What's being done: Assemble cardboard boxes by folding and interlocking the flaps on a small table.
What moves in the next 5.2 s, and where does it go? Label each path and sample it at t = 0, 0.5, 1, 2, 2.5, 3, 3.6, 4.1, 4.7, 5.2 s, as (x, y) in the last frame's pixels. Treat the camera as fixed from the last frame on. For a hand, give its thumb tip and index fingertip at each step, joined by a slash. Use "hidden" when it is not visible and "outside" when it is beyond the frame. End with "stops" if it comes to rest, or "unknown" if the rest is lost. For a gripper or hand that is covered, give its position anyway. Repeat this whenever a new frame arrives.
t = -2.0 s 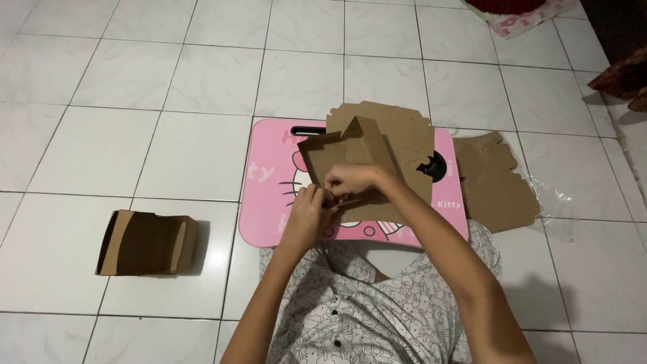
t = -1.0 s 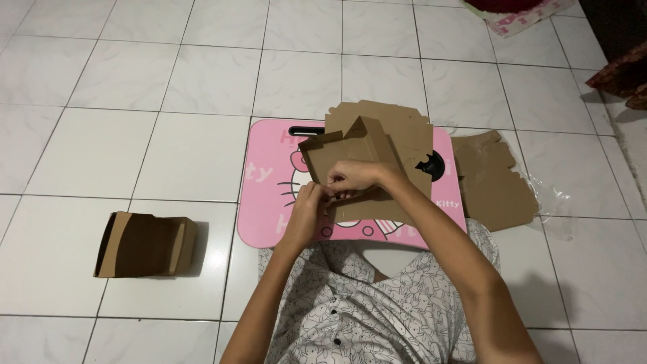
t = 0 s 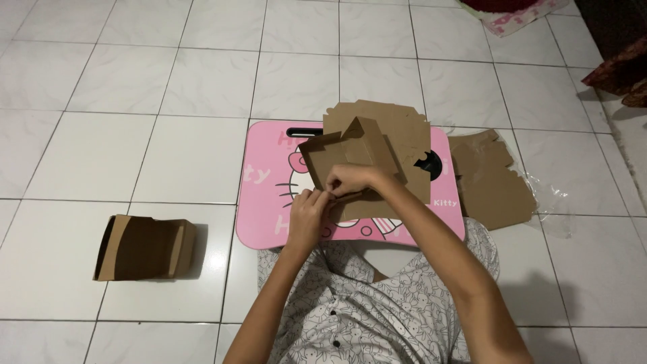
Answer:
brown cardboard clamshell box: (347, 157) (358, 163) (362, 166) (365, 170) (366, 171) (366, 170) (364, 170) (362, 170) (358, 167) (356, 168)
left hand: (334, 202)/(331, 203) (342, 211)/(337, 206) (364, 202)/(367, 191) (366, 201)/(360, 204) (366, 200)/(365, 201) (366, 202)/(365, 200) (361, 204)/(356, 208) (357, 210)/(357, 207) (359, 219)/(359, 207) (363, 218)/(362, 209)
right hand: (331, 193)/(333, 196) (339, 203)/(334, 195) (399, 198)/(383, 184) (377, 197)/(373, 195) (378, 198)/(376, 196) (374, 198)/(372, 195) (371, 202)/(369, 202) (367, 210)/(365, 211) stops

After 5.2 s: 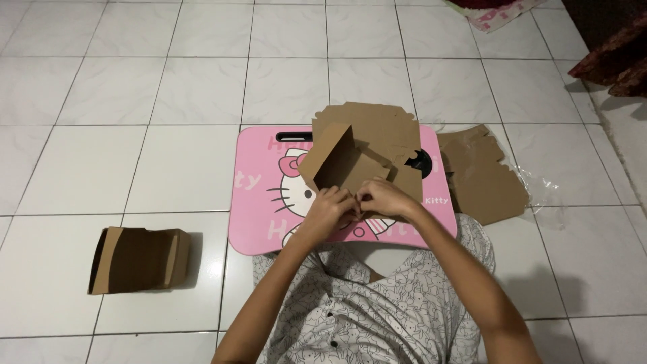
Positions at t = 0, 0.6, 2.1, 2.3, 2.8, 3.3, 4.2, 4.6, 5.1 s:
brown cardboard clamshell box: (347, 169) (332, 169) (358, 181) (358, 184) (347, 165) (347, 156) (487, 174) stops
stack of nested cardboard boxes: (139, 261) (139, 261) (139, 261) (139, 261) (139, 261) (139, 261) (139, 261) (246, 163) (278, 111)
left hand: (355, 219)/(354, 210) (364, 182)/(362, 176) (327, 172)/(326, 176) (327, 176)/(324, 178) (320, 157)/(307, 153) (320, 174)/(309, 158) (271, 204)/(250, 191) (263, 203)/(263, 203) (271, 180)/(256, 164)
right hand: (362, 209)/(361, 208) (350, 202)/(371, 167) (380, 171)/(394, 159) (380, 175)/(402, 152) (381, 163)/(388, 152) (374, 157)/(384, 148) (301, 189)/(295, 178) (288, 185)/(271, 170) (303, 165)/(299, 170)

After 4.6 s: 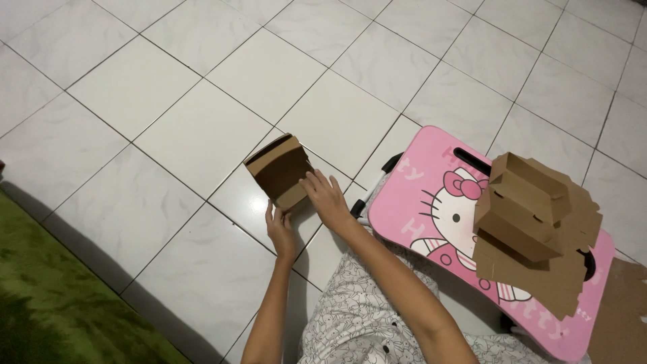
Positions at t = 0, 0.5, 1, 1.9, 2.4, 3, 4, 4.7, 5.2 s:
brown cardboard clamshell box: (523, 207) (523, 207) (398, 199) (371, 215) (372, 220) (377, 225) (365, 227) (387, 230) (373, 201)
stack of nested cardboard boxes: (281, 173) (329, 132) (447, 134) (406, 168) (404, 175) (395, 179) (379, 182) (409, 186) (431, 191)
left hand: (289, 213)/(289, 212) (308, 194)/(298, 178) (378, 183)/(373, 171) (366, 212)/(354, 189) (369, 217)/(352, 193) (365, 218)/(349, 192) (351, 221)/(344, 193) (373, 201)/(340, 174) (390, 219)/(367, 172)
right hand: (316, 198)/(301, 181) (340, 182)/(335, 186) (423, 188)/(417, 180) (397, 214)/(391, 215) (381, 224)/(390, 224) (421, 206)/(423, 196) (403, 217)/(409, 198) (418, 214)/(421, 219) (429, 206)/(432, 196)

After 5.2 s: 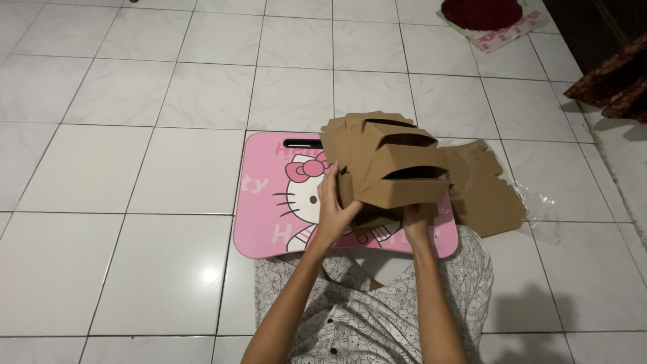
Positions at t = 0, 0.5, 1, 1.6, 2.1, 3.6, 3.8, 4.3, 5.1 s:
brown cardboard clamshell box: (349, 192) (366, 220) (362, 214) hidden hidden hidden hidden hidden hidden
stack of nested cardboard boxes: (392, 172) (368, 173) (363, 168) (376, 153) (359, 154) (236, 173) (237, 167) (286, 154) (320, 153)
left hand: (361, 205)/(336, 162) (348, 186)/(341, 179) (342, 180)/(339, 173) (359, 203)/(335, 159) (347, 197)/(309, 165) (226, 244)/(191, 203) (236, 241)/(197, 204) (298, 206)/(274, 179) (340, 213)/(329, 171)
right hand: (401, 192)/(403, 182) (390, 181)/(388, 173) (389, 187)/(391, 179) (397, 178)/(387, 180) (375, 171)/(367, 174) (274, 171)/(274, 180) (275, 173)/(277, 181) (311, 165)/(314, 170) (346, 175)/(341, 179)

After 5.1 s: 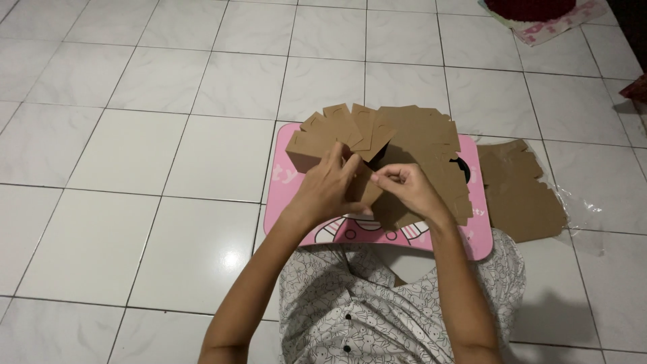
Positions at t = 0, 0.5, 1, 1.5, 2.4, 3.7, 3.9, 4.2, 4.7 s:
stack of nested cardboard boxes: (346, 152) (346, 150) (344, 150) (342, 147) (311, 152) (175, 265) (175, 262) (166, 241) (166, 241)
flat die-cut cardboard blank: (423, 160) (423, 160) (423, 160) (423, 160) (423, 160) (423, 160) (423, 160) (423, 160) (373, 158)
left hand: (364, 217)/(355, 172) (361, 221)/(359, 182) (367, 203)/(358, 185) (368, 207)/(349, 180) (306, 181)/(287, 178) (171, 292)/(165, 290) (184, 290)/(168, 296) (161, 302)/(137, 313) (369, 210)/(351, 179)
right hand: (373, 177)/(367, 180) (374, 183)/(374, 166) (369, 195)/(364, 185) (368, 192)/(365, 171) (326, 206)/(315, 194) (231, 260)/(216, 243) (228, 260)/(221, 238) (238, 268)/(232, 263) (406, 172)/(424, 158)

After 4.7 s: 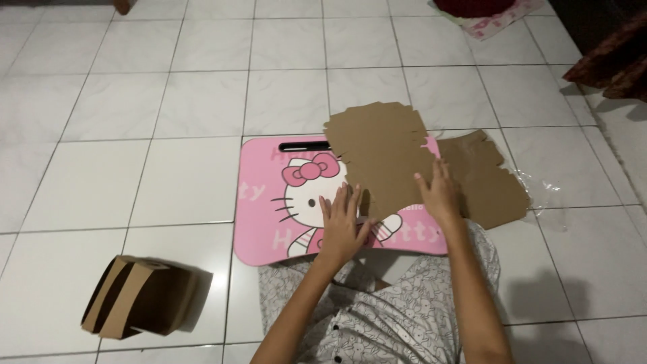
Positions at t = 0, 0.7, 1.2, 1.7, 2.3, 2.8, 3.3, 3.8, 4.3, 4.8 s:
flat die-cut cardboard blank: (382, 160) (381, 158) (383, 157) (386, 153) (382, 153) (384, 152) (388, 151) (390, 157) (394, 172) (397, 159)
left hand: (377, 219)/(359, 186) (389, 224)/(379, 193) (379, 219)/(379, 198) (371, 209)/(373, 201) (377, 207)/(386, 198) (368, 209)/(378, 195) (350, 207)/(360, 197) (357, 226)/(334, 167) (351, 215)/(344, 213) (365, 167)/(344, 142)
right hand: (416, 177)/(436, 163) (407, 199)/(431, 180) (399, 223)/(397, 200) (403, 206)/(403, 201) (392, 184)/(397, 172) (390, 194)/(404, 156) (413, 196)/(429, 156) (428, 211)/(437, 210) (420, 249)/(425, 229) (431, 182)/(447, 168)

